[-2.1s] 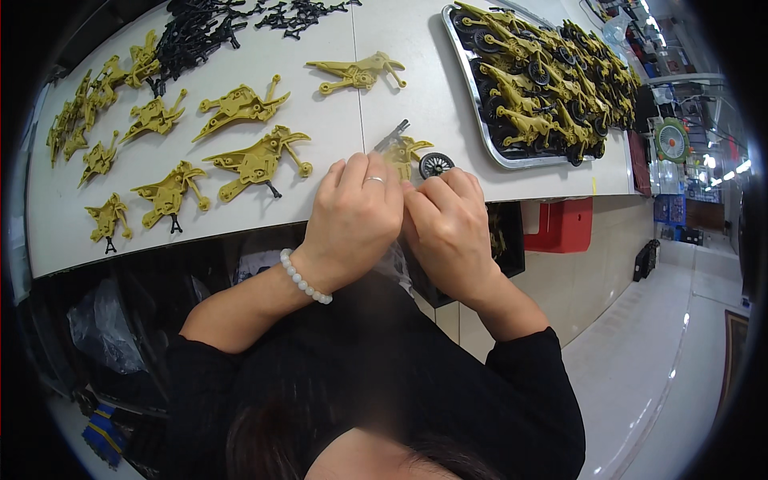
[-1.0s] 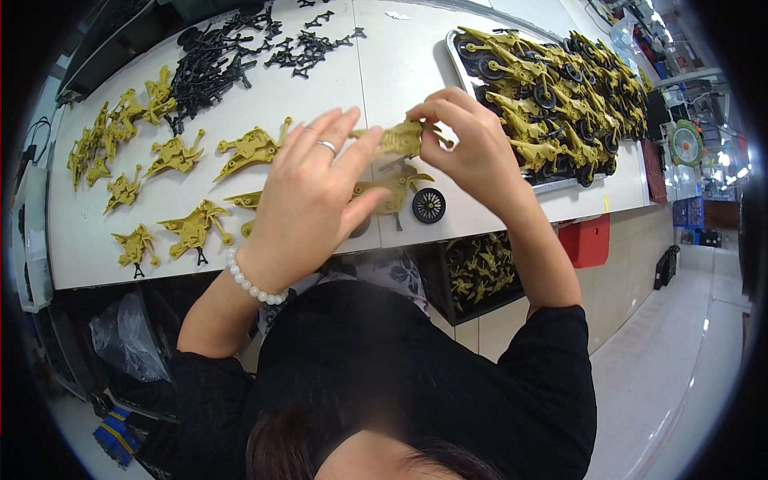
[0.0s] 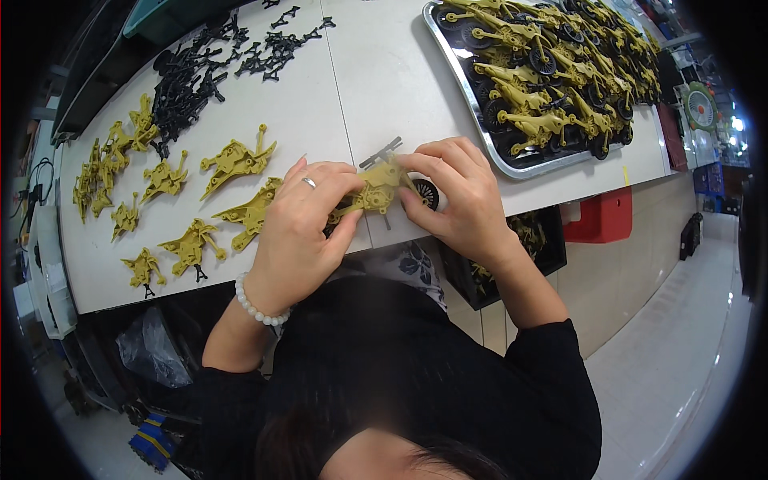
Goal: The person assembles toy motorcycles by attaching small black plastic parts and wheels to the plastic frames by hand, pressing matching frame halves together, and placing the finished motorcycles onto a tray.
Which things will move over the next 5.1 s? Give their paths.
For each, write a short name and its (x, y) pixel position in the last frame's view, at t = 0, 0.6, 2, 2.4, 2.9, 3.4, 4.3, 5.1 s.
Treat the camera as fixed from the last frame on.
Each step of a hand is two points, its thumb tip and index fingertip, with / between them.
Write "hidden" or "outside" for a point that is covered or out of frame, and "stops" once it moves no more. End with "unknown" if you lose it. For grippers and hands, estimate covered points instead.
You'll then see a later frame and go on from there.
yellow toy motorcycle with wheels and handlebar: (377, 192) (377, 192) (380, 189) (380, 187) (380, 184) (398, 191) (399, 199) (400, 203)
yellow frame cover half: (374, 190) (375, 189) (381, 189) (382, 186) (382, 183) (401, 198) (403, 204) (405, 209)
left hand: (352, 212)/(358, 185) (360, 214)/(357, 191) (361, 215)/(363, 190) (362, 213)/(365, 190) (365, 214)/(368, 190) (392, 219)/(364, 175) (387, 212)/(391, 184) (399, 225)/(394, 185)
right hand: (407, 190)/(405, 163) (406, 190)/(402, 162) (412, 192)/(419, 161) (392, 185)/(412, 158) (393, 187)/(415, 159) (420, 201)/(435, 163) (436, 204)/(433, 154) (430, 196)/(424, 172)

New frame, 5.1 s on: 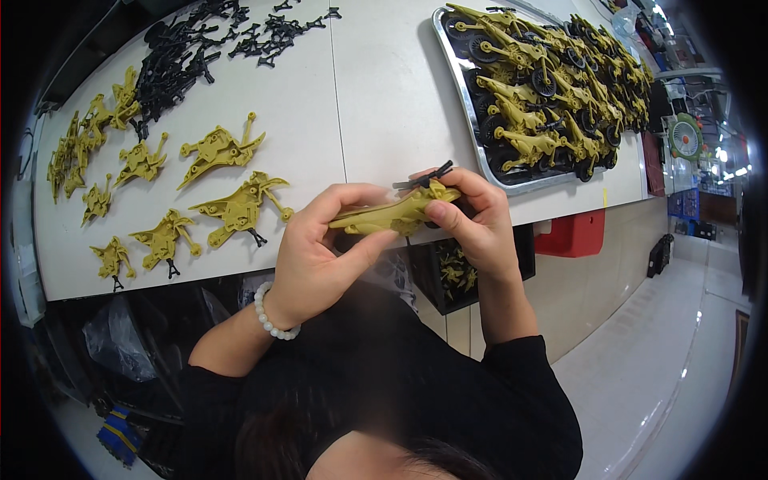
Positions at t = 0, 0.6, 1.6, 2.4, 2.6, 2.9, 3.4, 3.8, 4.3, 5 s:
yellow toy motorcycle with wheels and handlebar: (396, 212) (402, 220) (406, 220) (396, 222) (392, 220) (373, 217) (355, 194) (351, 187) (373, 212) (344, 198)
yellow frame cover half: (396, 217) (402, 226) (406, 225) (396, 227) (391, 224) (373, 221) (355, 197) (350, 190) (372, 216) (343, 202)
left hand: (387, 233)/(385, 191) (398, 252)/(392, 208) (395, 253)/(399, 206) (389, 243)/(387, 211) (387, 243)/(380, 210) (376, 236)/(374, 222) (350, 211)/(350, 193) (351, 212)/(347, 189) (383, 231)/(381, 202) (353, 222)/(349, 194)
right hand: (421, 206)/(415, 180) (427, 223)/(423, 185) (432, 216)/(421, 184) (414, 221)/(410, 193) (412, 216)/(410, 192) (393, 206)/(386, 192) (370, 231)/(375, 190) (377, 228)/(380, 184) (384, 230)/(387, 182) (369, 235)/(378, 195)

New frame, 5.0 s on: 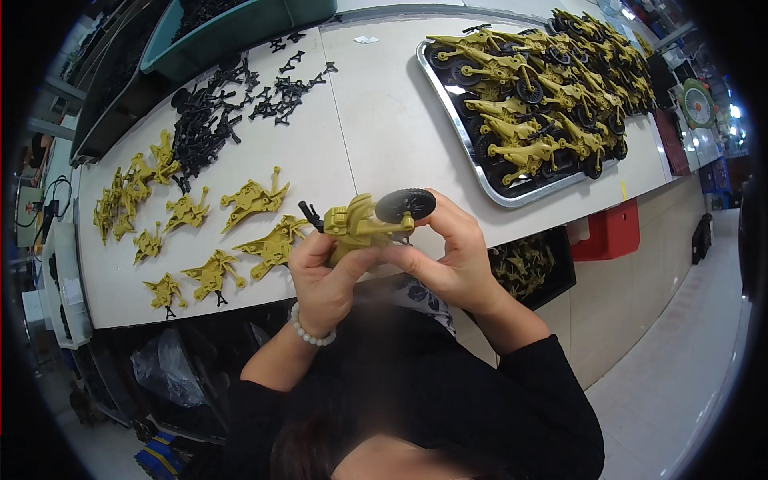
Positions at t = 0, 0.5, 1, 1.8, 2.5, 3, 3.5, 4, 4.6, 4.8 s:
yellow toy motorcycle with wheels and handlebar: (358, 230) (354, 218) (355, 215) (370, 231) (359, 220) (375, 214) (404, 237) (630, 71) hidden hidden
yellow frame cover half: (358, 234) (354, 218) (355, 215) (370, 234) (359, 220) (375, 214) (404, 239) hidden hidden hidden
left hand: (368, 249)/(364, 227) (345, 233)/(360, 216) (342, 227)/(364, 218) (366, 253)/(364, 232) (344, 233)/(355, 219) (363, 225)/(371, 216) (403, 256)/(397, 230) (337, 255)/(338, 220) (255, 267)/(242, 245) (236, 276)/(218, 261)
right hand: (380, 259)/(385, 225) (385, 255)/(388, 224) (389, 244)/(389, 228) (386, 254)/(384, 220) (383, 257)/(388, 217) (409, 230)/(402, 189) (427, 240)/(418, 210) (622, 55)/(620, 55) (590, 39)/(590, 32) (473, 125)/(463, 107)

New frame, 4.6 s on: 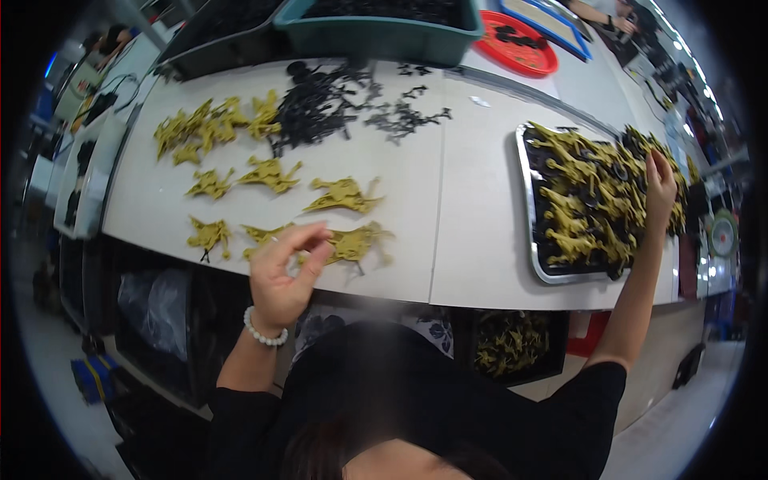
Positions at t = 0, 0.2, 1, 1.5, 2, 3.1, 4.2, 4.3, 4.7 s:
yellow frame half with black kickstand: (356, 242) (356, 242) (379, 246) (382, 249) (386, 252) hidden (384, 256) stops
black toy handlebar: hidden hidden hidden hidden (414, 222) (393, 238) (399, 232) stops
left hand: (326, 253)/(323, 229) (299, 254)/(289, 234) (371, 270)/(373, 238) (373, 275)/(374, 242) (372, 276)/(376, 239) unknown
right hand: (642, 156)/(643, 149) (539, 205)/(537, 189) (367, 99)/(368, 92) (362, 99)/(369, 95) (446, 232)/(445, 218) (409, 245)/(416, 240) (377, 76)/(376, 69) (358, 59)/(359, 54) (365, 61)/(370, 56)

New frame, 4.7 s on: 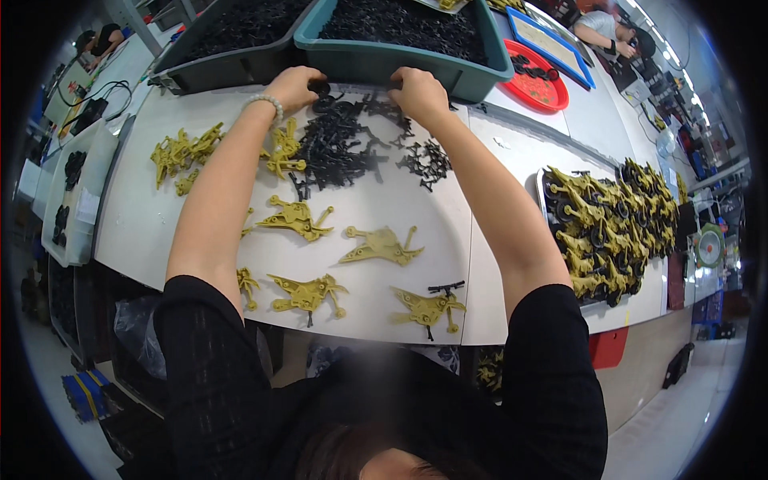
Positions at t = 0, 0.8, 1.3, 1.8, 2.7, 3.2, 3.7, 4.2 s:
yellow frame cover half: (379, 247) (379, 247) (379, 247) (379, 247) (429, 304) stops
black spoked toy wheel: (318, 88) (392, 314) stops
black spoked toy wheel: (397, 86) (490, 285) (454, 323) (454, 322) (454, 322) (454, 322) (452, 321) (466, 308)
left hand: (314, 96)/(321, 76) (384, 329)/(393, 299) (380, 328)/(391, 301) (361, 287)/(363, 251) (402, 323)/(422, 284) (404, 316)/(410, 287) (403, 313)/(410, 283) (410, 319)/(411, 286)
right hand: (392, 88)/(397, 83) (491, 296)/(496, 277) (452, 333)/(453, 307) (463, 299)/(469, 270) (456, 310)/(451, 284) (451, 306)/(447, 281) (452, 303)/(463, 284) (437, 306)/(452, 288)

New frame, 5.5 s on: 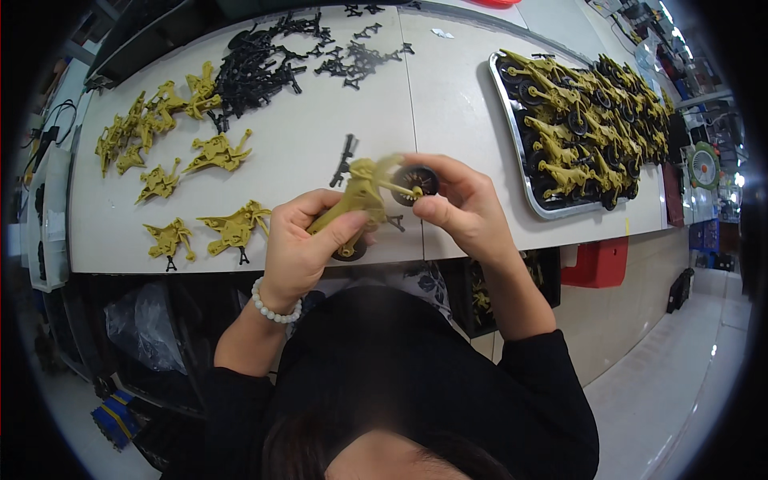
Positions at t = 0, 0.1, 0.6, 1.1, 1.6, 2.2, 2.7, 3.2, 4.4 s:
yellow frame half with black kickstand: (359, 202) (354, 193) (361, 192) (478, 199) (639, 129) hidden hidden hidden hidden
yellow frame cover half: (360, 204) (356, 196) (357, 193) (454, 199) (638, 129) hidden hidden hidden hidden
yellow frame half with black kickstand: (236, 227) (236, 227) (236, 227) (236, 227) (236, 227) (236, 227) (292, 215) (339, 214) (355, 224)
black toy handlebar: (344, 160) (334, 154) (327, 155) (475, 159) hidden hidden hidden hidden hidden
black spoked toy wheel: (349, 247) (350, 241) (362, 238) (451, 229) hidden hidden hidden hidden hidden
black spoked toy wheel: (414, 185) (410, 173) (410, 166) hidden hidden hidden hidden hidden hidden
black toy handlebar: hidden hidden hidden hidden hidden hidden (308, 57) (331, 75) (382, 192)
left hand: (361, 216)/(367, 205) (355, 210)/(363, 198) (356, 209)/(359, 191) (427, 229)/(424, 183) (370, 238)/(361, 181) (212, 257)/(201, 219) (289, 242)/(283, 208) (337, 236)/(332, 195) (342, 241)/(346, 210)
right hand: (401, 206)/(394, 182) (398, 220)/(393, 190) (383, 217)/(383, 187) (495, 197)/(498, 164) (639, 119)/(641, 118) (598, 92)/(602, 73) (318, 71)/(325, 62) (336, 87)/(343, 78) (375, 172)/(371, 163)

